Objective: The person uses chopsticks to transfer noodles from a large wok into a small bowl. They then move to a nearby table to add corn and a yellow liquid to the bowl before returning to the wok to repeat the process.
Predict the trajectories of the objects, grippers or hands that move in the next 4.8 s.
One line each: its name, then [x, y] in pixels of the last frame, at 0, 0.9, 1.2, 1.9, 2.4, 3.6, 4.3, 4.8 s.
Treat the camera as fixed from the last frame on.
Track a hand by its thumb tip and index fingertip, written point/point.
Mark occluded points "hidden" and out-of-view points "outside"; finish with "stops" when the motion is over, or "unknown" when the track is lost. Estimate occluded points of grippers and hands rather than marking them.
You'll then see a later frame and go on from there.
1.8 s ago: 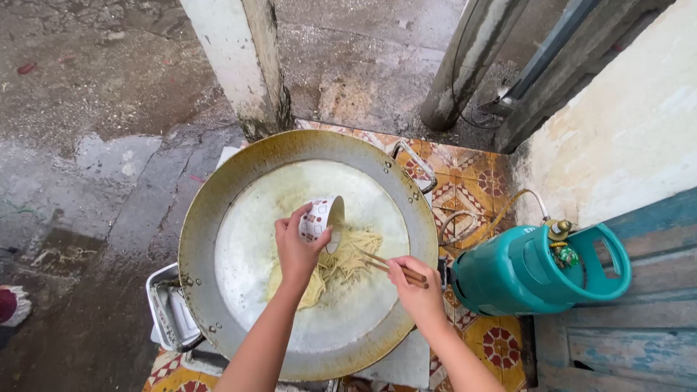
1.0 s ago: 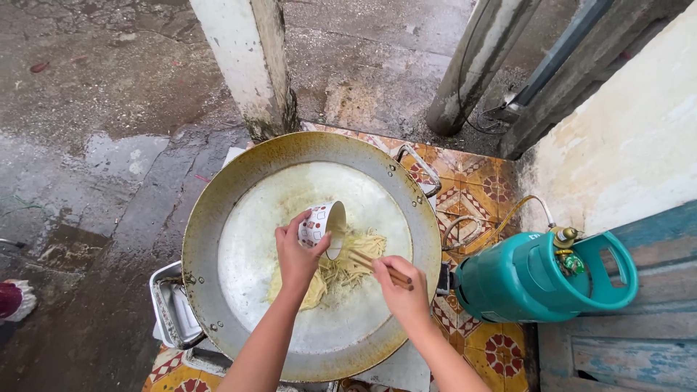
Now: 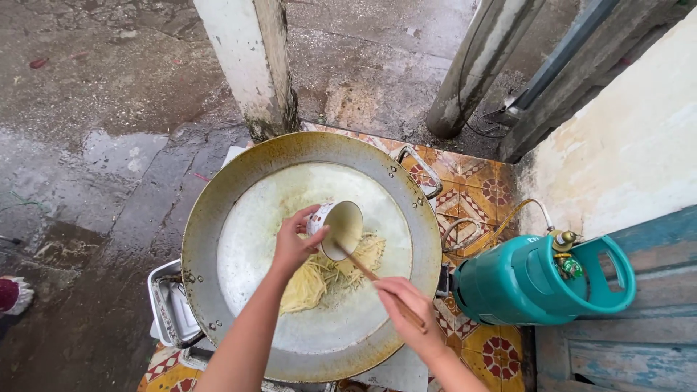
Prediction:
small patterned white bowl: [338, 229] [359, 234] [352, 225] [323, 223] [315, 229] [290, 233] [300, 237] [299, 240]
pair of wooden chopsticks: [379, 284] [398, 271] [389, 276] [403, 262] [392, 257] [384, 253] [386, 244] [396, 252]
left hand: [327, 229]/[321, 209] [356, 257]/[360, 222] [349, 250]/[351, 213] [327, 240]/[301, 211] [316, 243]/[287, 218] [283, 249]/[255, 237] [292, 252]/[265, 241] [288, 257]/[267, 244]
right hand: [381, 296]/[373, 286] [387, 271]/[381, 265] [385, 282]/[380, 279] [400, 258]/[397, 260] [388, 254]/[385, 256] [378, 255]/[376, 256] [379, 243]/[376, 242] [389, 251]/[387, 255]

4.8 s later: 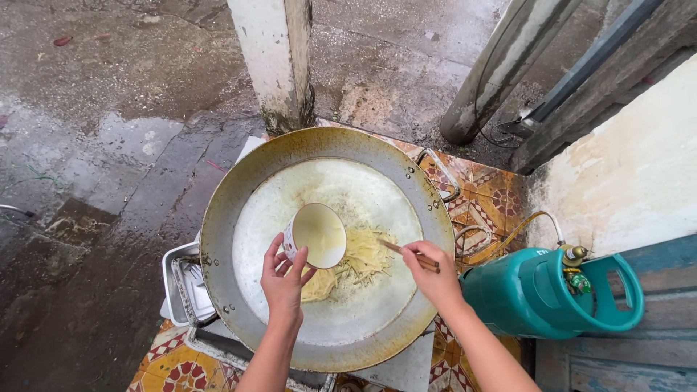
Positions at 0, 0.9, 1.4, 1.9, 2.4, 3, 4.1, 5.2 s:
small patterned white bowl: [316, 235] [307, 239] [302, 240] [305, 242] [297, 240] [309, 238] [316, 231] [322, 229]
pair of wooden chopsticks: [409, 255] [391, 278] [382, 269] [399, 280] [366, 267] [398, 270] [400, 247] [396, 239]
left hand: [304, 250]/[284, 236] [293, 255]/[274, 243] [291, 253]/[266, 244] [291, 257]/[272, 246] [284, 255]/[263, 245] [300, 250]/[275, 241] [304, 242]/[280, 235] [317, 238]/[291, 228]
right hand: [403, 253]/[400, 257] [385, 278]/[379, 276] [375, 269]/[373, 270] [395, 278]/[392, 285] [361, 264]/[359, 269] [393, 265]/[390, 269] [395, 247]/[392, 248] [392, 238]/[389, 239]

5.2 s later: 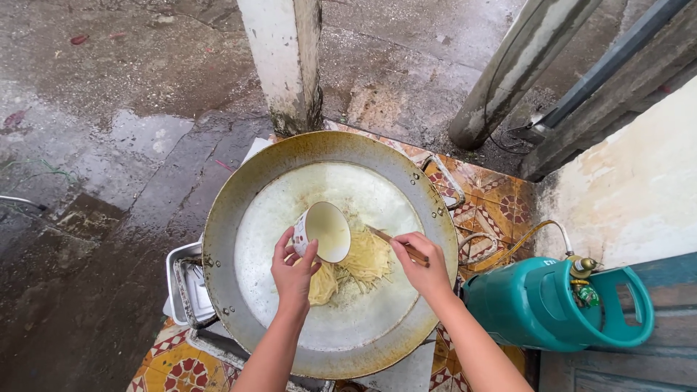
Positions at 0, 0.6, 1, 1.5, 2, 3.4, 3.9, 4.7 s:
small patterned white bowl: [323, 232] [357, 227] [366, 228] [368, 231] [325, 232] [289, 287] [285, 288] [277, 287]
pair of wooden chopsticks: [397, 245] [389, 278] [409, 269] [407, 267] [405, 249] [387, 240] [408, 261] [401, 290]
left hand: [317, 242]/[292, 230] [353, 243]/[345, 205] [361, 256]/[356, 212] [362, 259]/[357, 217] [328, 251]/[287, 243] [273, 317]/[244, 310] [267, 318]/[241, 312] [261, 318]/[234, 313]
right hand: [393, 244]/[390, 245] [383, 280]/[378, 275] [402, 265]/[396, 259] [399, 260]/[396, 259] [399, 249]/[395, 247] [385, 231]/[382, 241] [405, 256]/[400, 265] [398, 286]/[393, 292]

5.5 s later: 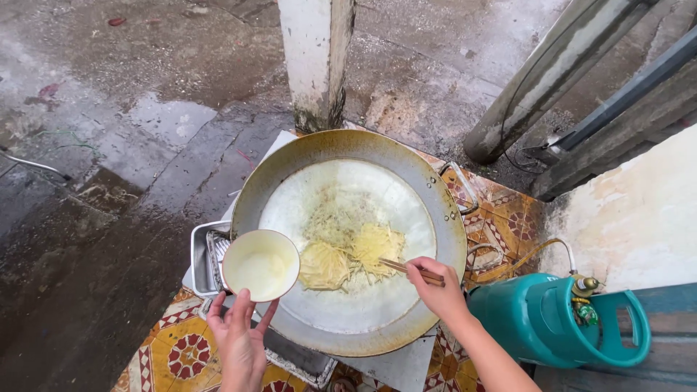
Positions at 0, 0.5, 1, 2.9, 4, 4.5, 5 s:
small patterned white bowl: [260, 266] [260, 274] [283, 264] hidden [311, 336] outside outside
pair of wooden chopsticks: [412, 271] [377, 278] [417, 271] [594, 331] hidden outside outside
left hand: [248, 292]/[222, 294] [246, 303]/[220, 305] [270, 288]/[242, 288] unknown
right hand: [408, 267]/[403, 270] [373, 278]/[368, 275] [415, 263]/[410, 273] [568, 323]/[576, 315] unknown

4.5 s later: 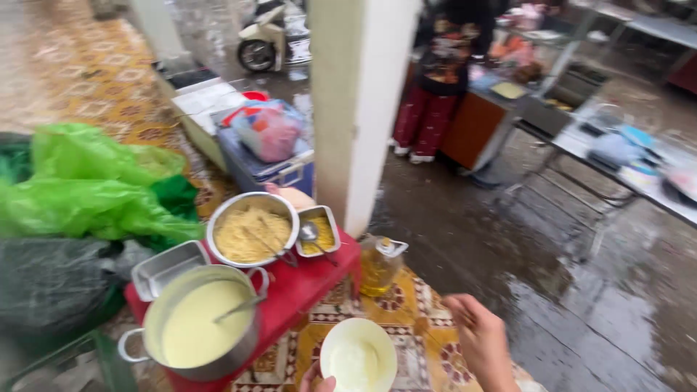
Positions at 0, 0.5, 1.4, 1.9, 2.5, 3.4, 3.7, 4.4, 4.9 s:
small patterned white bowl: outside [320, 304] [319, 261] [318, 258] [316, 234] [317, 247] [314, 236] [135, 299] [108, 318]
pair of wooden chopsticks: [457, 314] [418, 268] [378, 223] [348, 225] [386, 235] [372, 227] [373, 225] [258, 281] [265, 298]
metal ladle with dark red handle: [318, 242] [305, 226] [315, 207] [315, 217] [317, 199] [321, 202] [329, 194] [264, 228] [264, 228]
metal ladle with gray handle: [240, 308] [240, 308] [240, 308] [240, 308] [240, 308] [240, 308] [240, 308] [224, 314] [223, 330]
right hand: [452, 306]/[443, 306] [326, 254]/[325, 259] [350, 236]/[333, 222] [346, 238]/[339, 237] [365, 239]/[352, 226] [362, 236]/[355, 223] [366, 229]/[361, 215] [229, 316]/[240, 303] [237, 324]/[243, 323]

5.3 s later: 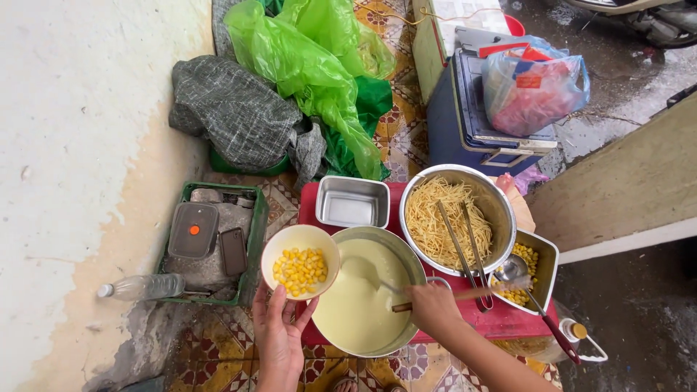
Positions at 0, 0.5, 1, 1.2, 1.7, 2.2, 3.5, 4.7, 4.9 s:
small patterned white bowl: [301, 262] [291, 263] [355, 268] [364, 260] [366, 243] [294, 243] hidden hidden hidden
pair of wooden chopsticks: [460, 295] [503, 321] [557, 318] [565, 329] [536, 323] [475, 319] hidden hidden hidden
metal ladle with gray handle: [392, 289] [412, 284] [423, 273] [432, 278] [438, 275] [399, 282] hidden hidden hidden
left hand: [282, 291]/[271, 277] [282, 290]/[256, 272] [331, 290]/[308, 273] [340, 283]/[319, 264] [342, 266]/[318, 248] [277, 268]/[256, 264] unknown
right hand: [426, 301]/[406, 293] [451, 304]/[439, 302] [502, 331]/[459, 283] [490, 320]/[468, 288] [475, 314]/[461, 283] [424, 304]/[414, 300] unknown

